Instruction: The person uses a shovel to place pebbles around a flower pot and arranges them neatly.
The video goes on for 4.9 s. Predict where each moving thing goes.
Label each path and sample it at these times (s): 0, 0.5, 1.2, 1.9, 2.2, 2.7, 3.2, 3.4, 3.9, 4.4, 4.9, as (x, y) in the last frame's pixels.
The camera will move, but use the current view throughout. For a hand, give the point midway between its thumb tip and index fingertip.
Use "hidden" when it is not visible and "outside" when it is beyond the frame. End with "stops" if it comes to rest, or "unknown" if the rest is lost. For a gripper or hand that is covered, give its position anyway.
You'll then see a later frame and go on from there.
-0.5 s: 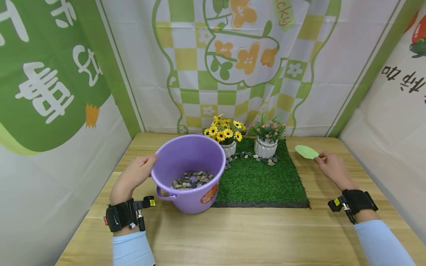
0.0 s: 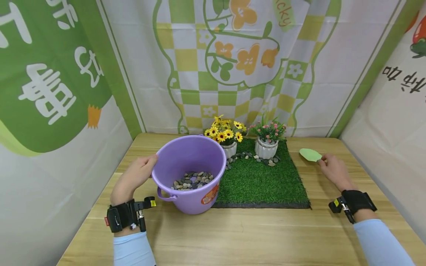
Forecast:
green shovel with wooden handle: (317, 158) (316, 159) (315, 161) (315, 162) (317, 162) (314, 160) (326, 167) stops
right hand: (311, 160) (310, 161) (307, 164) (307, 166) (308, 163) (303, 158) (285, 156) (275, 156) (253, 151) (237, 149) (226, 147)

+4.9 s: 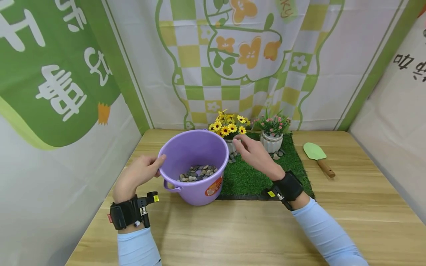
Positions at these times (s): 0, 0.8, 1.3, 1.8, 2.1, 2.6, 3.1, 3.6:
purple plastic bucket of pebbles: (194, 168) (194, 168) (193, 167) (188, 160) (185, 156) (178, 148) (173, 143) (172, 141)
left hand: (160, 163) (158, 168) (153, 168) (150, 160) (148, 153) (143, 145) (142, 139) (141, 137)
right hand: (228, 141) (217, 144) (216, 143) (211, 138) (207, 134) (197, 129) (192, 125) (191, 123)

